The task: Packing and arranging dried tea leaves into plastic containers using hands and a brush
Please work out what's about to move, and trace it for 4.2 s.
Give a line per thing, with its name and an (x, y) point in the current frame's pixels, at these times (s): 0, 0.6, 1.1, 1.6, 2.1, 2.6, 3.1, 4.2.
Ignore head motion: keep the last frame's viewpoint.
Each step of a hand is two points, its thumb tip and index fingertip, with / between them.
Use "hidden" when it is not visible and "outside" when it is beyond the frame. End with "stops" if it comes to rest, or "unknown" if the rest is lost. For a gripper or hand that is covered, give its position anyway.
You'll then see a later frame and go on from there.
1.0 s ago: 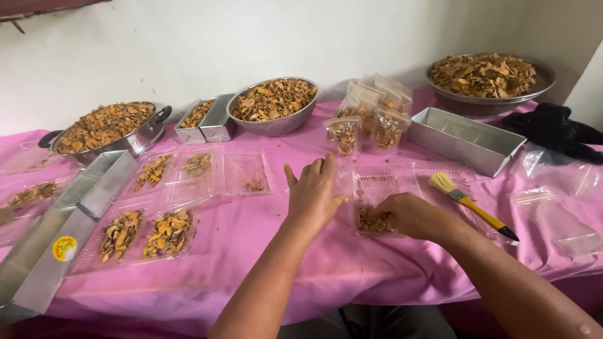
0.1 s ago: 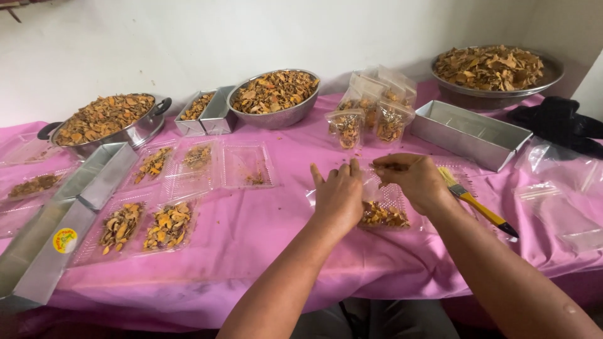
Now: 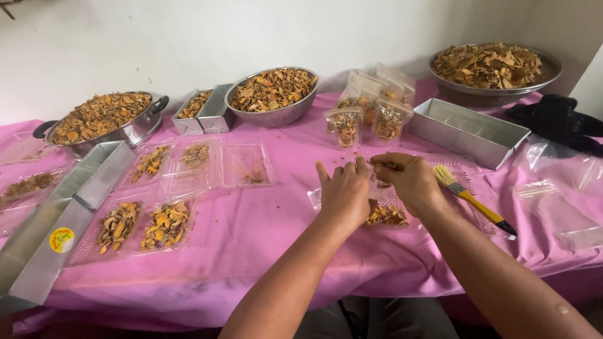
small clear plastic zip pouch: (371, 185) (374, 178) (368, 169) (371, 175) (338, 183) (341, 198) (348, 198) (370, 188)
pinch of dried tea leaves: (383, 177) (375, 182) (370, 171) hidden hidden hidden hidden hidden
pinch of dried tea leaves: hidden hidden hidden hidden (375, 211) (364, 211) (367, 207) (378, 172)
left hand: (358, 196)/(358, 160) (375, 190)/(363, 149) (385, 184)/(337, 136) (381, 195)/(357, 137) (338, 201)/(328, 142) (337, 215)/(332, 156) (344, 212)/(340, 153) (371, 201)/(362, 159)
right hand: (375, 171)/(374, 157) (391, 168)/(384, 151) (392, 147)/(384, 123) (362, 195)/(362, 191) (395, 219)/(384, 199) (363, 224)/(353, 206) (361, 218)/(360, 206) (377, 177)/(372, 169)

